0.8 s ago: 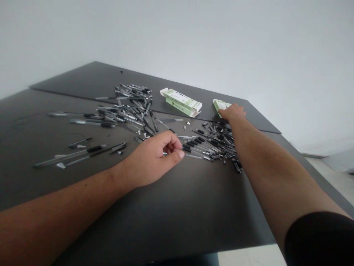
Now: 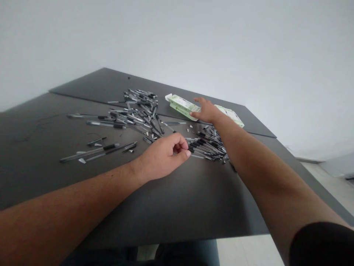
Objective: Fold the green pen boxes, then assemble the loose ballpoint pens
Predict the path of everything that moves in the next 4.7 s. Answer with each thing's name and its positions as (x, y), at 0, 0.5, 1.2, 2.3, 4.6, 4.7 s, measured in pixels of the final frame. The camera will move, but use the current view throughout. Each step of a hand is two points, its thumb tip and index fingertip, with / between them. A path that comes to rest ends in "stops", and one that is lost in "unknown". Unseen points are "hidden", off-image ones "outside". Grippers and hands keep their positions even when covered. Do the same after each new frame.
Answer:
green and white pen box: (184, 103) (181, 104) (183, 126) (194, 139) (201, 142) (201, 142)
left hand: (189, 153)/(184, 152) (189, 155)/(187, 154) (190, 136)/(185, 131) (182, 131)/(183, 128) (193, 148)/(191, 148) (193, 147)/(189, 147)
right hand: (190, 114)/(193, 100) (190, 113)/(192, 104) (202, 139)/(201, 119) (203, 152)/(205, 127) (197, 145)/(192, 146) (194, 150)/(190, 148)

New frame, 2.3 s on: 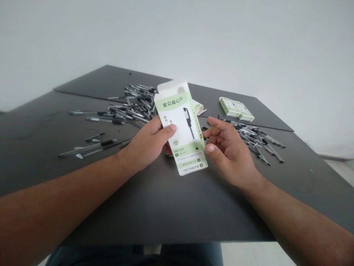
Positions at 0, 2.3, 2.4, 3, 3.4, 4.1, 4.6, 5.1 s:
green and white pen box: (181, 129) (194, 134) (194, 135) (190, 157) (194, 168) (189, 133) (186, 137) (190, 131)
left hand: (179, 124)/(181, 121) (192, 143)/(190, 143) (192, 142)/(189, 142) (191, 138)/(188, 138) (197, 154)/(195, 154) (186, 133)/(185, 132) unknown
right hand: (202, 147)/(205, 120) (197, 140)/(192, 141) (193, 145)/(190, 144) (191, 149)/(187, 149) (199, 139)/(195, 140) (187, 160)/(182, 154) (198, 161)/(184, 165) (201, 147)/(189, 156)

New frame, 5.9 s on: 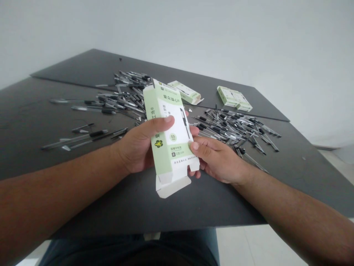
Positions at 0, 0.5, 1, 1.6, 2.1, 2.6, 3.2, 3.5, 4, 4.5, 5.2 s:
green and white pen box: (171, 133) (161, 119) (165, 122) (158, 117) (160, 118) (158, 117) (157, 117) (157, 117) (158, 115) stops
left hand: (184, 117)/(190, 117) (162, 82)/(175, 108) (163, 94)/(179, 109) (154, 83)/(171, 101) (151, 82)/(172, 103) (141, 73)/(169, 100) (147, 81)/(164, 98) (150, 80)/(164, 97) (153, 84)/(164, 95) (156, 79)/(166, 97) (162, 83)/(168, 101)
right hand: (186, 143)/(185, 160) (184, 154)/(185, 153) (182, 152)/(186, 155) (184, 161)/(188, 156) (179, 174)/(167, 154) (179, 171)/(174, 158) (187, 148)/(180, 149) (189, 146)/(177, 144) (185, 151)/(176, 150) (186, 148)/(179, 150) (180, 154)/(179, 154)

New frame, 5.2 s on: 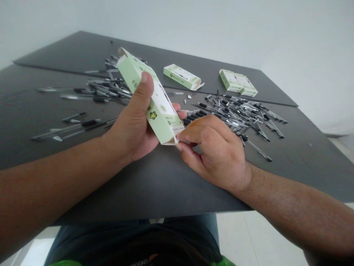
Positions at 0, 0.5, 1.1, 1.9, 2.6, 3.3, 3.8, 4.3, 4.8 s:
green and white pen box: (152, 99) (153, 99) (152, 101) (150, 97) (155, 102) (157, 99) (183, 111) (196, 106) (185, 93)
left hand: (151, 57)/(162, 84) (149, 57)/(165, 86) (150, 55)/(163, 81) (146, 51)/(161, 76) (155, 57)/(171, 86) (159, 53)/(179, 88) unknown
right hand: (177, 142)/(175, 142) (178, 144)/(172, 138) (181, 139)/(181, 137) (180, 138)/(177, 137) (173, 151)/(177, 134) unknown

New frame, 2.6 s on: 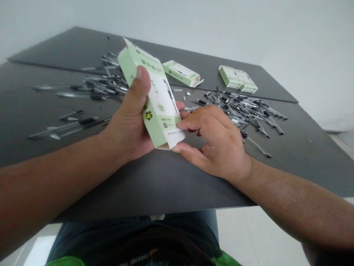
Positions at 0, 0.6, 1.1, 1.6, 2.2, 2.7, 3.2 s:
green and white pen box: (153, 97) (154, 94) (181, 106) (195, 102) (184, 88) (184, 91) (184, 91)
left hand: (151, 49)/(169, 81) (155, 44)/(177, 83) unknown

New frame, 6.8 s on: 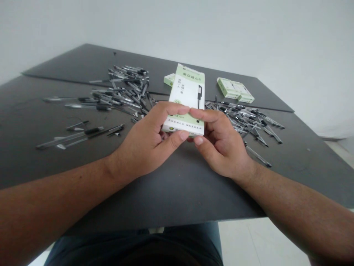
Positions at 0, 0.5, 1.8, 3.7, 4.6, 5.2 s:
left hand: (187, 135)/(189, 113) (186, 129)/(194, 113) (188, 137)/(187, 111) (179, 132)/(195, 111) (185, 134)/(186, 114) (183, 135)/(190, 116)
right hand: (188, 145)/(188, 113) (195, 138)/(191, 114) (184, 148)/(187, 113) (182, 145)/(195, 111) (182, 147)/(193, 113) (180, 142)/(195, 113)

